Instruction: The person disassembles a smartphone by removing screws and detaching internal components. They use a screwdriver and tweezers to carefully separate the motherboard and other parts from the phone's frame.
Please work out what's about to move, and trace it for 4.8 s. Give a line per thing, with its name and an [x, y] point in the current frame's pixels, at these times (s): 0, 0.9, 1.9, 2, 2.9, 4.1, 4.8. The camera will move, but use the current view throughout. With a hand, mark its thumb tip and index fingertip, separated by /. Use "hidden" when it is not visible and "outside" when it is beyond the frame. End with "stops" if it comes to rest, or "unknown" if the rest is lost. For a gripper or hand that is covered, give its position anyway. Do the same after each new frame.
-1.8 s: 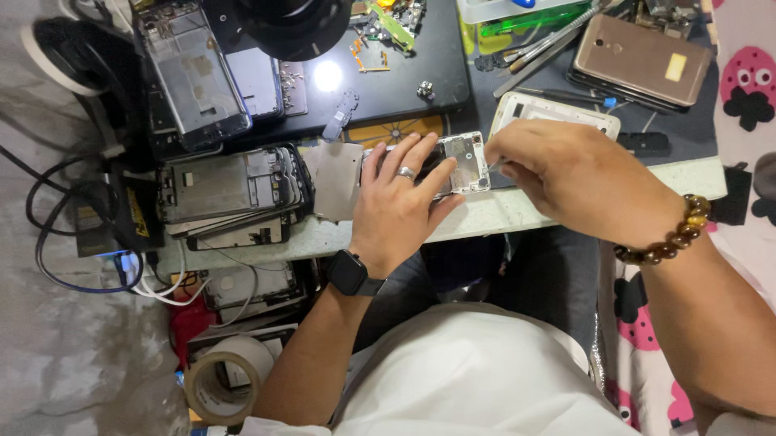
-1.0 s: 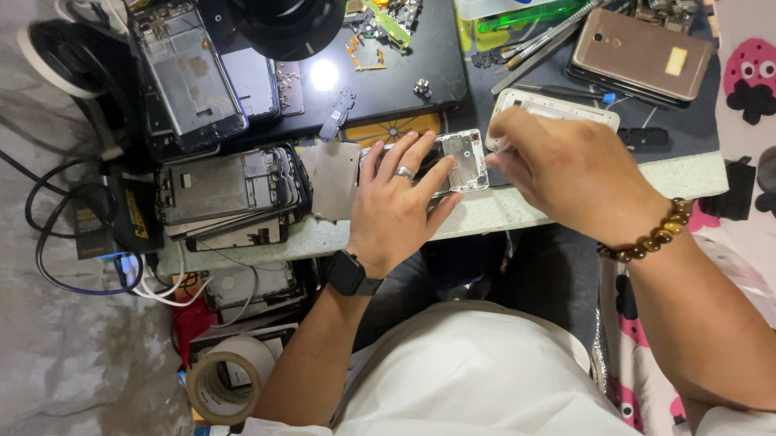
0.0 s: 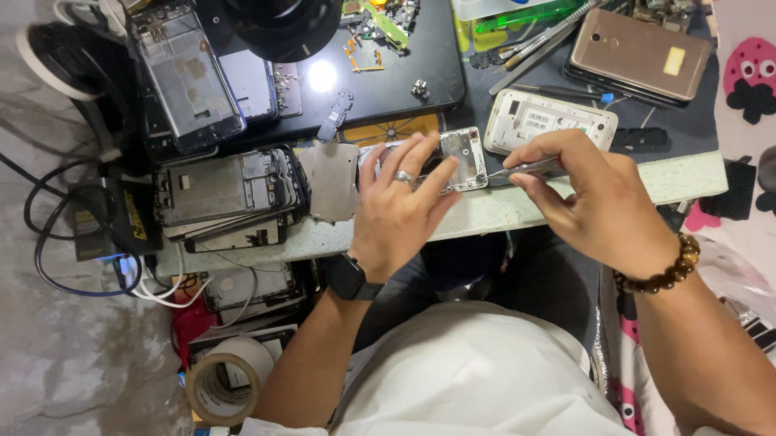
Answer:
silver screwdriver with red cap: [531, 167] [516, 169] [501, 166] [501, 171] [498, 164] [481, 174] [493, 172]
left hand: [456, 195]/[451, 161] [458, 191]/[455, 185] [409, 90]/[407, 72] [428, 138]/[425, 126] [444, 194]/[447, 180] [450, 199]/[446, 178] [444, 196]/[440, 185]
right hand: [512, 178]/[529, 151] [496, 180]/[519, 157] [487, 175]/[503, 155] [496, 183]/[497, 163] [493, 175]/[499, 153] [476, 185]/[484, 158] [485, 182]/[496, 161]

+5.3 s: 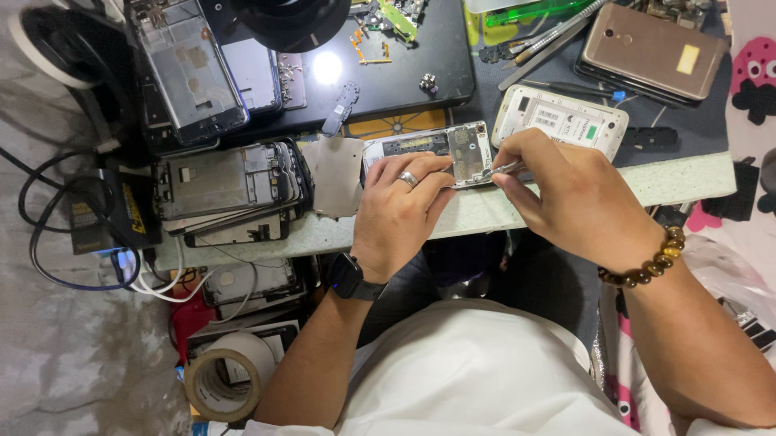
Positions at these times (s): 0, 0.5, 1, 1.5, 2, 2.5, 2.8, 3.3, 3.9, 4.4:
silver screwdriver with red cap: [506, 168] [502, 163] [500, 165] [494, 165] [500, 170] [495, 173] [486, 175] [476, 180] [470, 183] [470, 174]
left hand: [452, 195]/[449, 181] [451, 195]/[449, 185] [453, 194]/[451, 182] [451, 194]/[451, 179] [454, 195]/[452, 179] [449, 190]/[447, 184] [448, 190]/[448, 182] [449, 193]/[450, 179] [417, 80]/[413, 75] [435, 192]/[436, 185]
right hand: [496, 179]/[509, 160] [492, 174]/[512, 154] [492, 177]/[508, 157] [493, 175]/[494, 150] [496, 179]/[503, 157] [481, 183]/[492, 164] [466, 187]/[489, 168] [472, 191]/[470, 163] [465, 191]/[471, 170] [468, 184]/[473, 162]

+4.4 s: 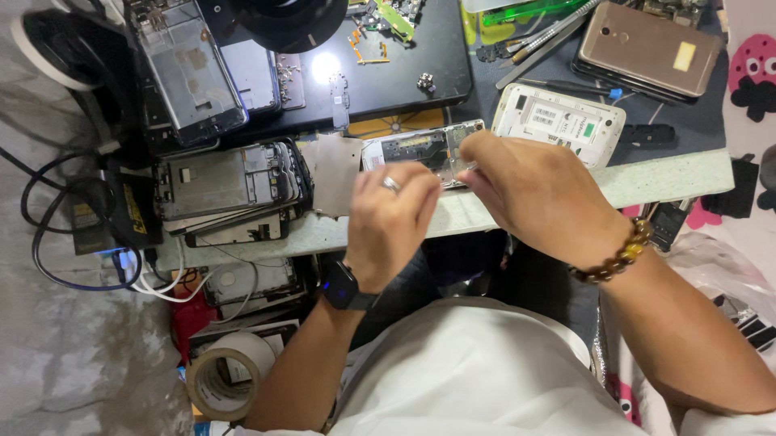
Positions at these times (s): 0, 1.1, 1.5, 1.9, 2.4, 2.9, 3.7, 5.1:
silver screwdriver with red cap: [468, 168] [482, 168] [498, 172] [519, 177] [554, 171] [547, 168] [540, 162] [539, 48]
left hand: [434, 187]/[434, 180] [443, 198]/[442, 184] [447, 197]/[445, 180] [456, 187]/[453, 184] [431, 72]/[422, 65] [460, 189]/[456, 170] [458, 188]/[460, 158] [430, 193]/[423, 160]
right hand: [466, 179]/[471, 156] [472, 186]/[482, 150] [488, 182]/[494, 159] [512, 184]/[540, 164] [545, 176]/[579, 160] [533, 171]/[561, 152] [525, 174]/[537, 147] [542, 59]/[547, 60]

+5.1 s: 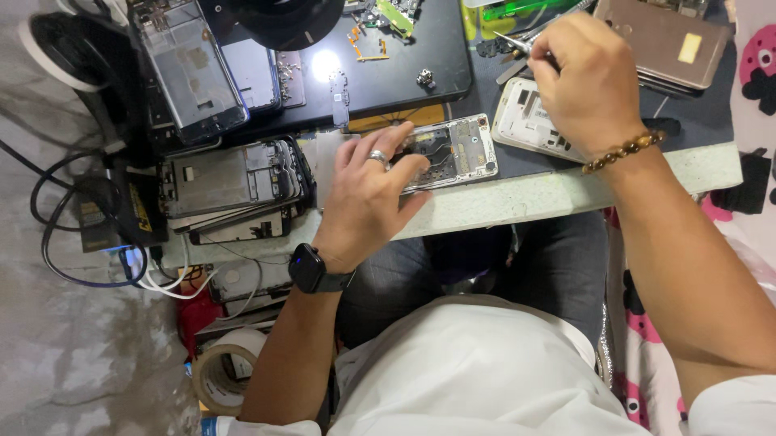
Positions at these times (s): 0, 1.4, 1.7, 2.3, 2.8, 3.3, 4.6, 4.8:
silver screwdriver with red cap: [536, 52] [526, 121] stops
white phone housings with barcode label: [533, 121] [569, 136] [571, 137] [674, 26] [667, 24] [677, 32] stops
left hand: [428, 198]/[421, 166] [473, 189]/[467, 146] [474, 189]/[468, 141] [475, 189]/[469, 143] [475, 188]/[468, 142] [458, 185]/[457, 137] [469, 188]/[455, 129] [471, 188]/[453, 128]
right hand: [540, 63]/[545, 63] [542, 187]/[592, 111] [540, 184]/[594, 103] [671, 53]/[694, 26] [663, 50]/[681, 23] [491, 200]/[507, 157] [501, 196]/[489, 169] [505, 192]/[494, 168]

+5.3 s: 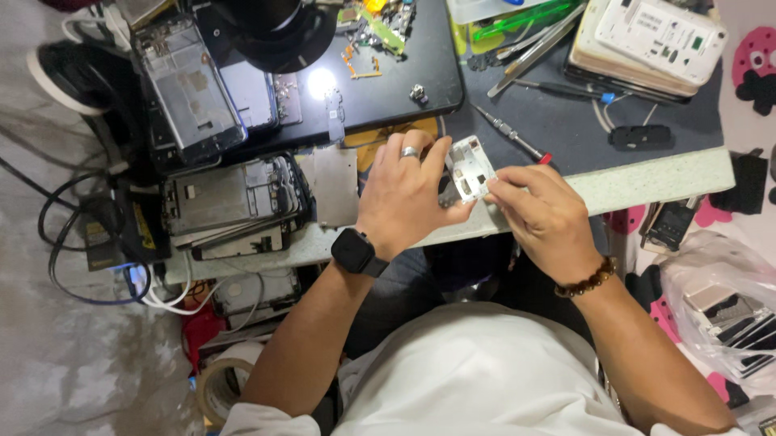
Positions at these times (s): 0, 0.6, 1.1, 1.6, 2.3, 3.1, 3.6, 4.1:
opened white smartphone: [433, 182] [435, 185] [439, 194] [445, 193] [476, 187] [476, 207] stops
small white motherboard cover: [470, 167] [474, 166] [490, 113] [450, 55] [446, 62] stops
left hand: [470, 200]/[447, 137] [468, 206]/[447, 142] [453, 225]/[433, 161] [456, 220]/[437, 161] [485, 217]/[443, 154] [459, 205]/[453, 169] stops
right hand: [496, 199]/[493, 181] [499, 197]/[499, 183] [512, 147]/[519, 139] [479, 85]/[474, 73] [506, 191]/[518, 145] [511, 187]/[521, 172] [482, 196]/[487, 182] [469, 200]/[475, 188]

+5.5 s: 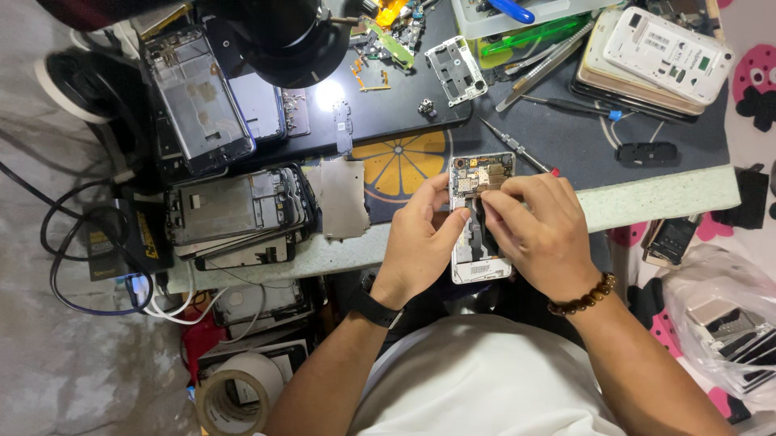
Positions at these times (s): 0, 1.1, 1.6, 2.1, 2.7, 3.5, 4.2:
right hand: [490, 211]/[488, 195] [486, 218]/[495, 207] [505, 211]/[499, 195] [540, 198]/[539, 188] [510, 198]/[514, 188] [508, 200]/[514, 195] [509, 204]/[508, 195]

